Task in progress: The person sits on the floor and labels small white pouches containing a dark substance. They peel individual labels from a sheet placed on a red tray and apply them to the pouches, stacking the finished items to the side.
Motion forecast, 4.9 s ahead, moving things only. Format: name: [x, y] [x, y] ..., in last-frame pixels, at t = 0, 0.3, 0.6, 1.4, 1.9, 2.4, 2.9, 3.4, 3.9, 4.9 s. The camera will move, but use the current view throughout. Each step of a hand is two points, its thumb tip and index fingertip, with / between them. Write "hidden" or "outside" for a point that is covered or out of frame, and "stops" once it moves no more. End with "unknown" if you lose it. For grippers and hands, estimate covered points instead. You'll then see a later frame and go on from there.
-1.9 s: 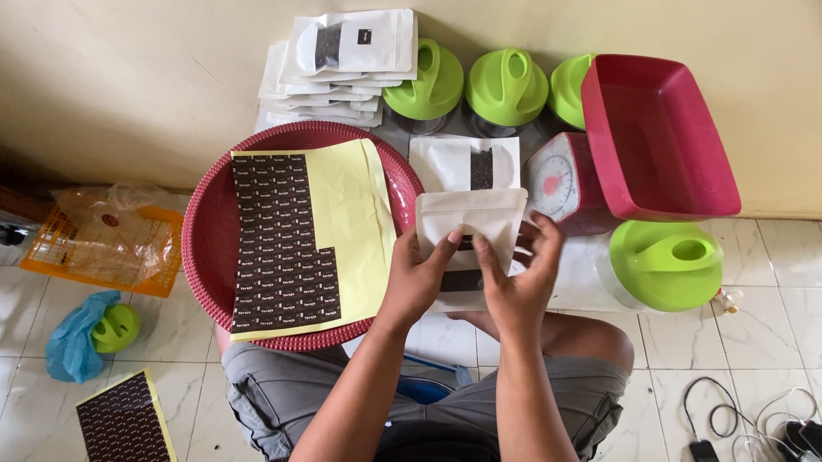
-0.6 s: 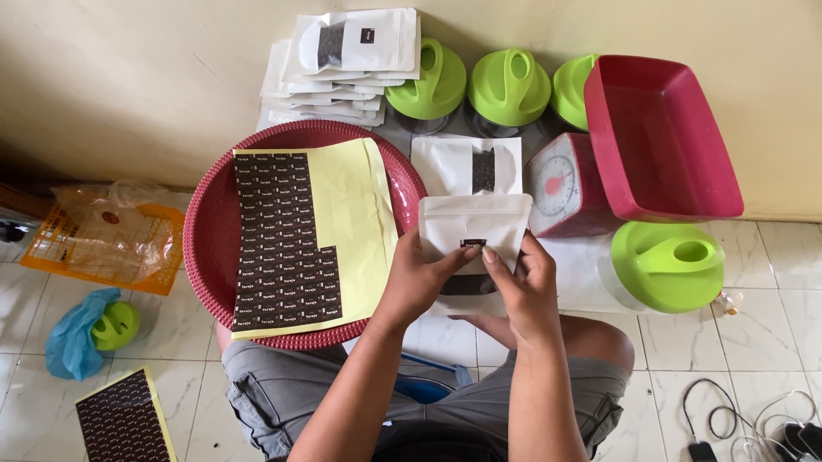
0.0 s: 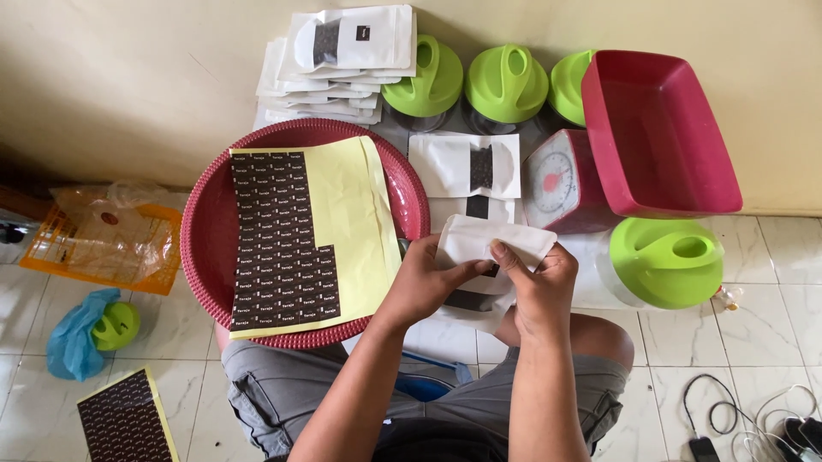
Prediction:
left hand: [494, 272]/[486, 250] [489, 259]/[485, 245] [475, 246]/[475, 246] [467, 243]/[467, 240] [454, 231]/[460, 240] [439, 234]/[450, 261] [480, 250]/[476, 246] [472, 246]/[468, 248] [468, 249]/[460, 246] [465, 242]/[471, 246]
right hand: [489, 242]/[503, 241] [481, 248]/[491, 242] [466, 250]/[477, 245] [485, 236]/[487, 237] [516, 231]/[510, 255] [523, 233]/[522, 262] [461, 253]/[471, 250] [473, 248]/[480, 245] [500, 244]/[499, 248] [480, 251]/[492, 250]

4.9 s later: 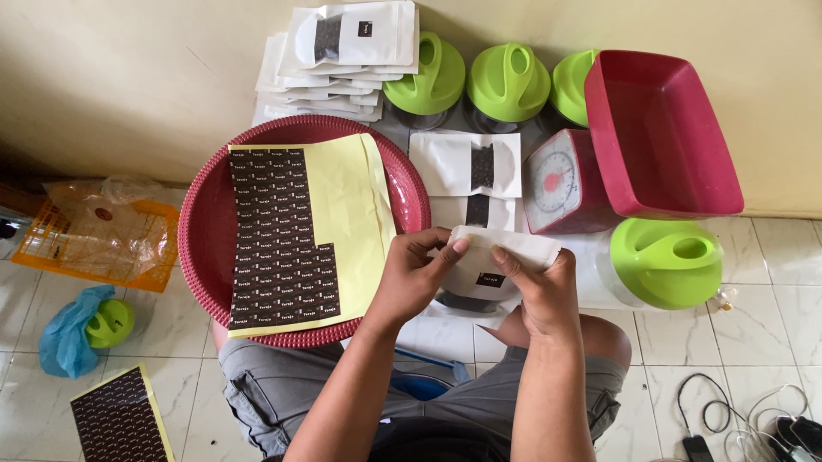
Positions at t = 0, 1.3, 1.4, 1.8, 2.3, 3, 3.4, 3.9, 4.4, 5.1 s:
white pouch with dark window and black label: [492, 273] [465, 273] [464, 272] [457, 271] [512, 241] [510, 227] [523, 228] [489, 227] [492, 223] [436, 209]
left hand: [470, 241]/[476, 245] [438, 233]/[450, 261] [438, 231]/[449, 265] [427, 229]/[447, 257] [407, 218]/[382, 159] [424, 211]/[426, 179] [434, 217]/[434, 186] [477, 256]/[469, 234] [481, 258]/[470, 234] [443, 242]/[424, 217]
right hand: [485, 250]/[496, 250] [523, 239]/[514, 262] [523, 237]/[516, 259] [509, 233]/[504, 257] [542, 255]/[528, 262] [530, 256]/[523, 250] [545, 255]/[537, 248] [505, 254]/[501, 252] [454, 266]/[460, 247] [436, 252]/[441, 237]

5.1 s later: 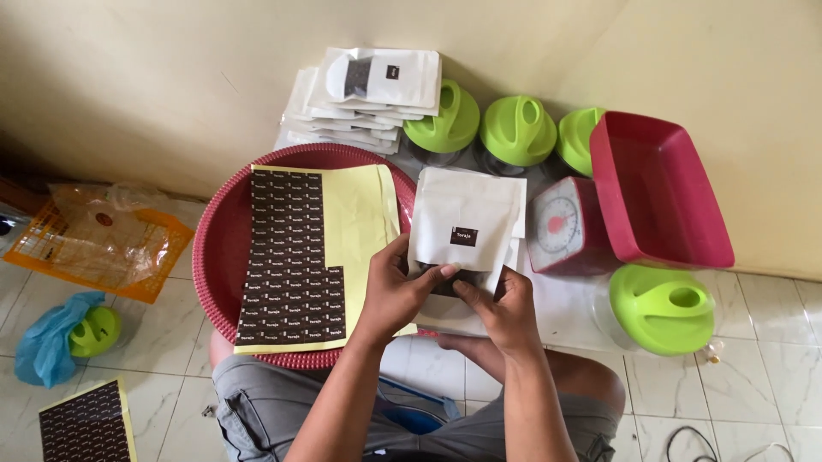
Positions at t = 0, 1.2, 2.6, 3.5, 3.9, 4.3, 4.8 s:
white pouch with dark window and black label: [464, 240] [407, 72] [427, 76] stops
white pouch with dark window: [475, 197] [475, 197] [475, 197] [487, 216] [487, 257] [488, 274] [524, 252]
left hand: [458, 272]/[440, 247] [340, 211]/[325, 195] [449, 252]/[442, 239] [452, 257]/[448, 245] [458, 257]/[453, 245] [451, 258]/[448, 247] [447, 256]/[444, 246]
right hand: [451, 281]/[456, 267] [480, 78]/[484, 83] [493, 244]/[501, 218] [479, 248]/[495, 229] [473, 267]/[508, 240] [483, 286]/[534, 254] [555, 273]/[555, 259]

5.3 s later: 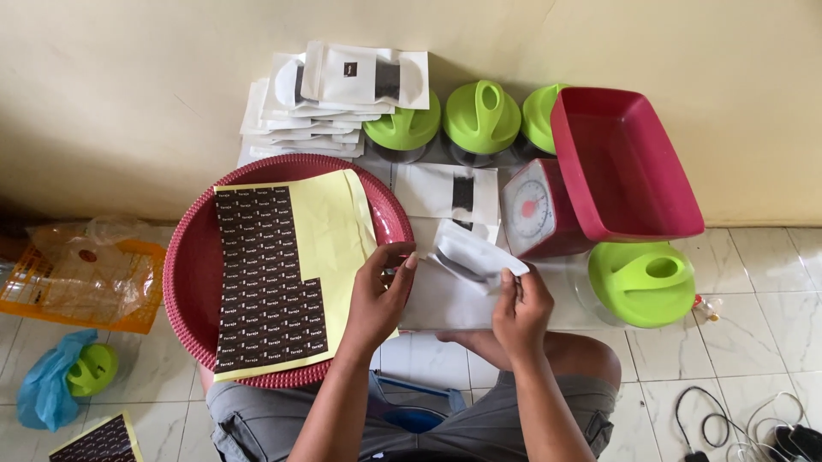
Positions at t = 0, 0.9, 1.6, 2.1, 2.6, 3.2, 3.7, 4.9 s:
white pouch with dark window: [473, 259] [459, 256] [447, 293] [440, 300] [445, 298] [473, 285] [472, 294] [459, 312]
left hand: [413, 258]/[412, 244] [456, 285]/[443, 263] [452, 278]/[447, 282] [456, 279]/[443, 284] [452, 294]/[445, 291] [443, 277]/[431, 241] [471, 290]/[464, 273] [435, 292]/[433, 300]
right hand: [510, 272]/[505, 267] [433, 299]/[442, 277] [457, 277]/[455, 285] [446, 275]/[443, 279] [461, 285]/[451, 294] [492, 278]/[483, 279] [476, 285]/[476, 284] [493, 288]/[502, 321]

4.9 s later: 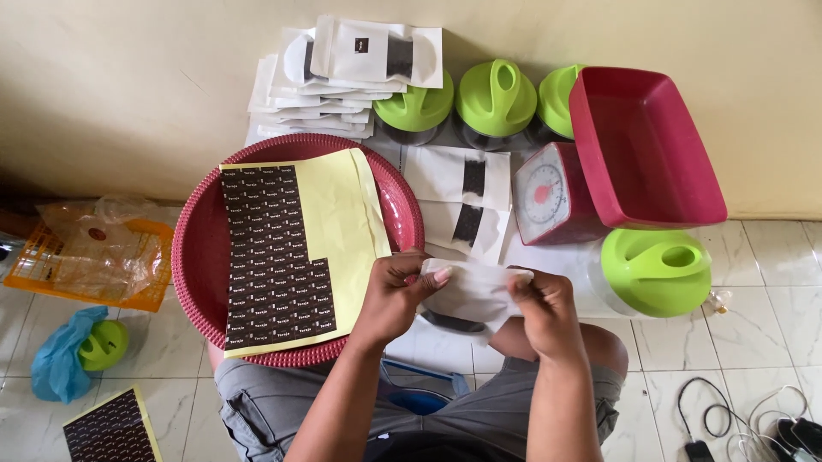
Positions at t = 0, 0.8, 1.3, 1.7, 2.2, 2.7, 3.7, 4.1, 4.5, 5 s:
white pouch with dark window: [469, 296] [486, 284] [487, 232] [480, 238] stops
yellow sheet of black labels: [306, 252] [306, 252] [306, 252] [306, 252] [290, 250] [283, 235] stops
left hand: [444, 275]/[442, 283] [452, 265]/[451, 291] [412, 230]/[392, 201] [345, 234]/[342, 215] [329, 303]/[296, 259] [333, 287]/[295, 248] stops
right hand: [505, 273]/[512, 306] [528, 281]/[514, 285] [498, 270]/[517, 243] [519, 267]/[525, 252] [389, 257]/[365, 238] [349, 253]/[324, 224] [343, 263]/[318, 231] stops

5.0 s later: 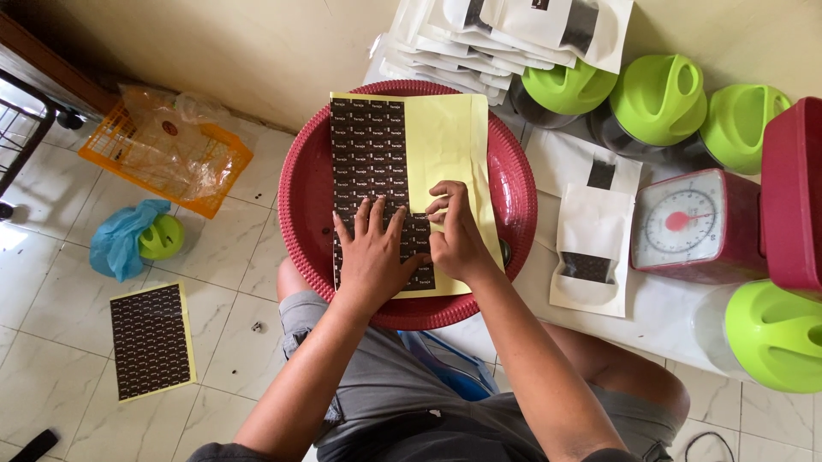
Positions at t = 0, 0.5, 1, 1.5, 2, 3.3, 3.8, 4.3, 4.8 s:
right hand: [444, 237]/[433, 195] [442, 241]/[427, 199] [441, 241]/[424, 200] [442, 241]/[429, 198] [444, 241]/[433, 198] [442, 241]/[434, 199] [443, 240]/[441, 196] [449, 232]/[446, 193] [432, 224]/[427, 218]

